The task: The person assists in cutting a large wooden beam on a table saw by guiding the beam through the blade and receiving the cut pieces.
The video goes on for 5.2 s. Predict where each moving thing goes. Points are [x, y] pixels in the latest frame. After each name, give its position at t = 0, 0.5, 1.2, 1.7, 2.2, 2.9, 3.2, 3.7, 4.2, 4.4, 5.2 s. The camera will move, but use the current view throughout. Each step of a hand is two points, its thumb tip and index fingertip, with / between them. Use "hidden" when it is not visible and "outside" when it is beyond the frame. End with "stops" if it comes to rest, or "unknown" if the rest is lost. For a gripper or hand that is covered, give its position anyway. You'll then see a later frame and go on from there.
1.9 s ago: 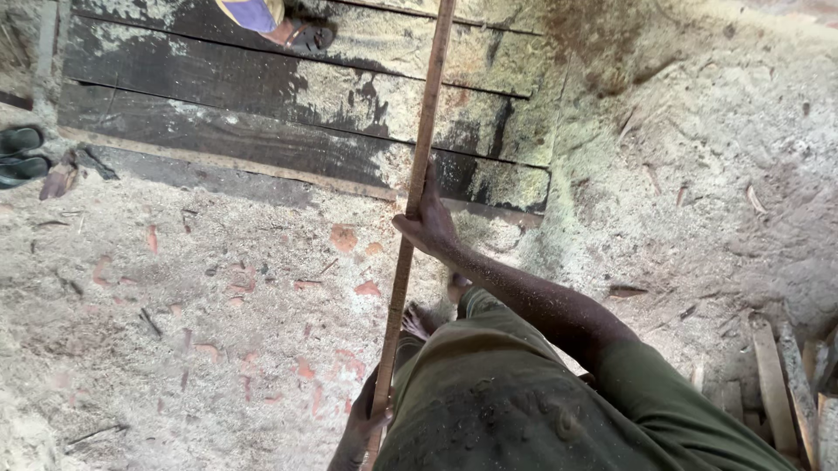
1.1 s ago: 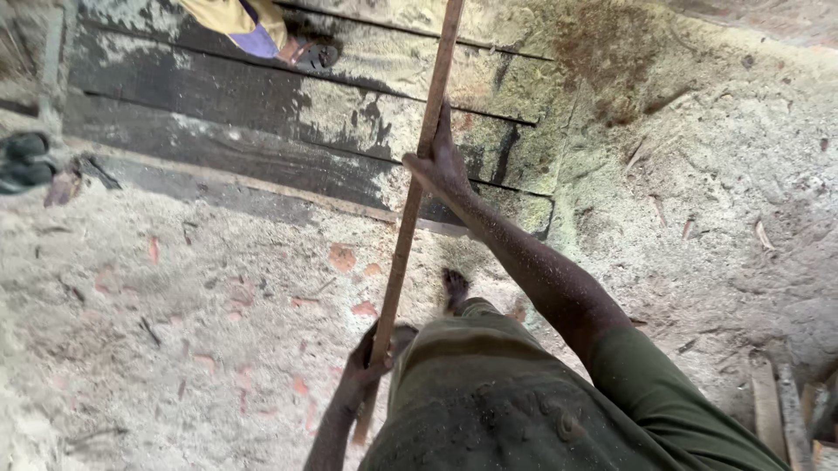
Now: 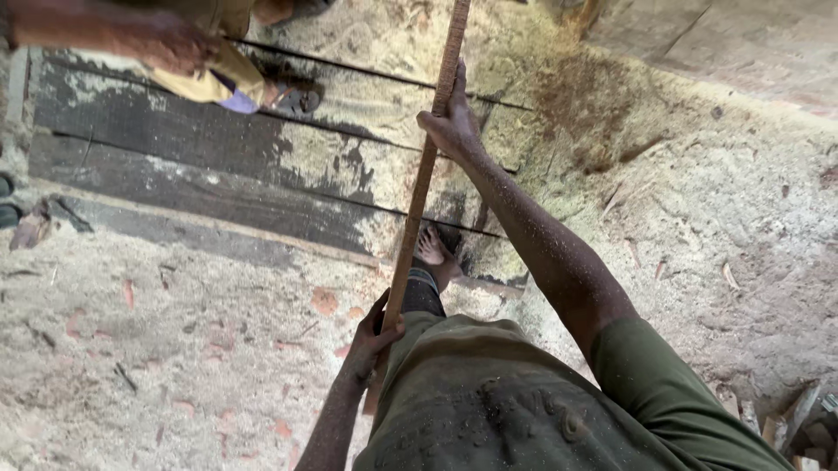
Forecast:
long thin wooden strip: [419, 199] [442, 108] [457, 48] outside outside outside outside outside outside outside outside
left hand: [405, 329]/[388, 290] [432, 230]/[412, 203] [451, 164]/[426, 144] [465, 99]/[438, 92] [476, 42]/[448, 37] outside outside outside [402, 25]/[374, 50] [378, 42]/[350, 67] outside/[368, 12]
right hand: [424, 124]/[470, 61] [449, 27]/outside [457, 9]/outside outside outside outside outside outside outside outside outside

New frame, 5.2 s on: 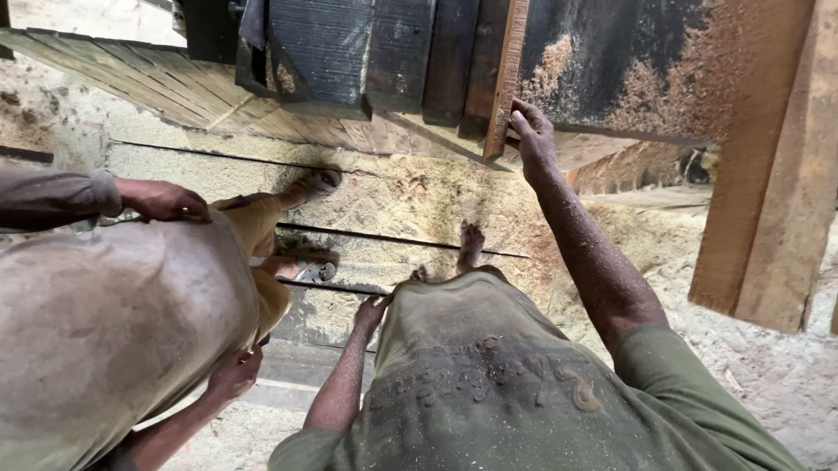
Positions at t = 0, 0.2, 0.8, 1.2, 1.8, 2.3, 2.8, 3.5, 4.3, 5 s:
long thin wooden strip: [507, 76] [514, 59] [523, 13] hidden hidden hidden hidden hidden hidden hidden
thick rough wooden beam: [778, 164] [778, 164] [778, 164] [778, 164] [778, 164] [778, 164] [778, 164] [729, 161] [722, 148] [712, 176]
left hand: [398, 290]/[380, 292] [403, 273]/[386, 276] [396, 286]/[380, 288] [391, 296]/[375, 302] [398, 308]/[379, 301] [461, 343]/[445, 337] [572, 260]/[543, 221] [694, 73]/[713, 37] outside [743, 284]/[692, 240]
right hand: [518, 114]/[512, 101] [520, 101]/[516, 85] [534, 28]/[531, 11] [510, 150]/[527, 110] [549, 410]/[560, 406] [594, 365]/[599, 341] [810, 316]/[816, 304] [771, 247]/[818, 239] [771, 249]/[813, 247] [782, 281]/[769, 265]

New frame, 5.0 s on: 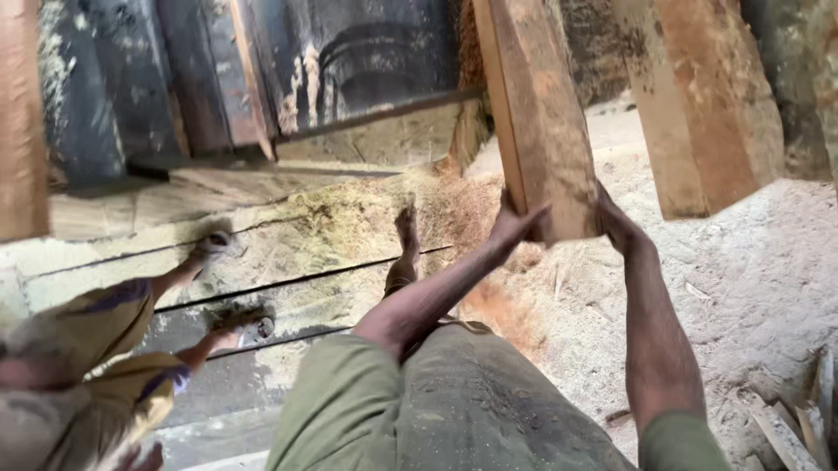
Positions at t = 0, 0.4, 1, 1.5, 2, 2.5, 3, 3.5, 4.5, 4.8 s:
thick rough wooden beam: [540, 115] [494, 145] [422, 272] [431, 322] [436, 457] outside outside outside outside outside
left hand: [550, 209]/[514, 183] [471, 202]/[465, 180] [408, 396]/[393, 359] [404, 422]/[407, 382] outside outside outside outside outside outside
right hand: [589, 192]/[592, 179] [531, 219]/[537, 198] [446, 401]/[452, 376] [440, 409]/[459, 365] outside outside outside outside outside outside

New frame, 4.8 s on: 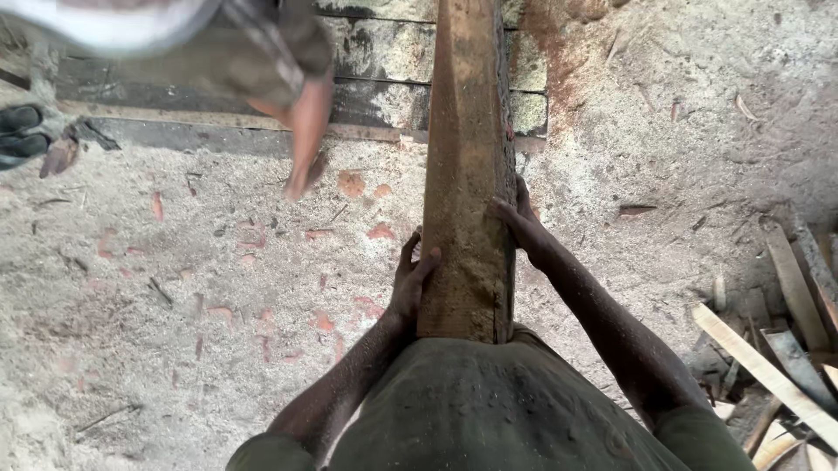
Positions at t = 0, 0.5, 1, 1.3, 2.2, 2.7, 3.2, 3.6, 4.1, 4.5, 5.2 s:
thick rough wooden beam: [467, 170] [459, 142] [458, 128] [458, 115] [460, 58] [465, 34] [465, 8] outside outside outside outside
left hand: [437, 250]/[416, 234] [426, 221]/[408, 212] [424, 202]/[407, 198] [425, 186]/[407, 184] [431, 132]/[414, 139] [435, 101]/[419, 111] [437, 66]/[419, 84] [438, 42]/[422, 58] [438, 4]/[420, 24] outside/[420, 4] outside
right hand: [497, 205]/[523, 177] [484, 182]/[513, 156] [429, 37]/outside [419, 22]/outside outside outside outside outside outside outside outside

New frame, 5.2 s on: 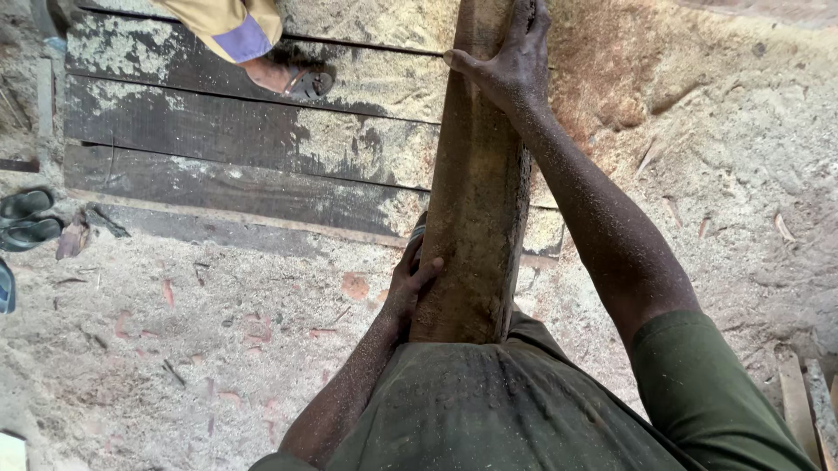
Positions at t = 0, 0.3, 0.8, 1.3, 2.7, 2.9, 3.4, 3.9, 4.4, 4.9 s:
thick rough wooden beam: [482, 171] [486, 146] [494, 97] [505, 38] outside outside outside outside outside outside
left hand: [443, 261]/[426, 235] [447, 234]/[432, 211] [459, 180]/[438, 166] [469, 120]/[445, 118] outside outside outside outside outside outside
right hand: [457, 61]/outside [463, 37]/outside outside outside outside outside outside outside outside outside

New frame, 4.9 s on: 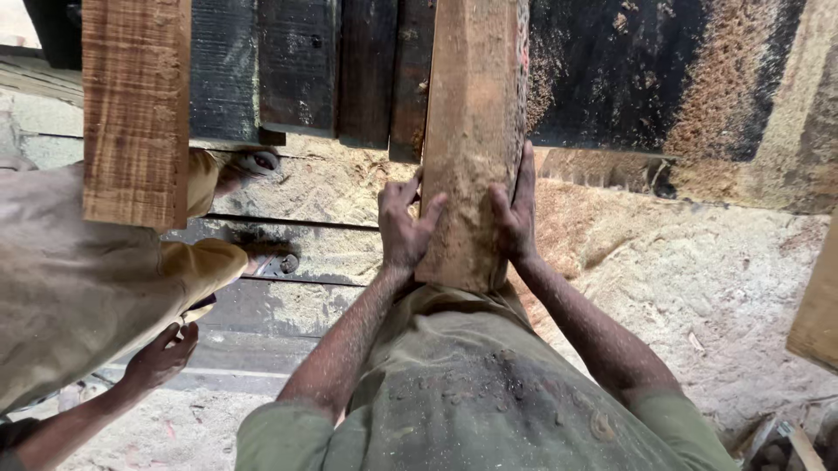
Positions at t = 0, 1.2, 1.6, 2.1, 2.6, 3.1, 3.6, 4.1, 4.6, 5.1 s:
thick rough wooden beam: [474, 144] [499, 1] outside outside outside outside outside outside [530, 101] [482, 321]
left hand: [444, 201]/[416, 174] [326, 53]/[286, 41] [328, 54]/[288, 41] [329, 61]/[290, 46] [325, 61]/[287, 46] [325, 57]/[288, 39] [325, 62]/[283, 46] [324, 62]/[284, 44] [376, 106]/[329, 71] [455, 360]/[461, 334]
right hand: [497, 189]/[531, 148] [547, 31]/[551, 1] outside outside outside [497, 176]/[495, 126] outside outside [473, 186]/[549, 120] [453, 379]/[504, 353]

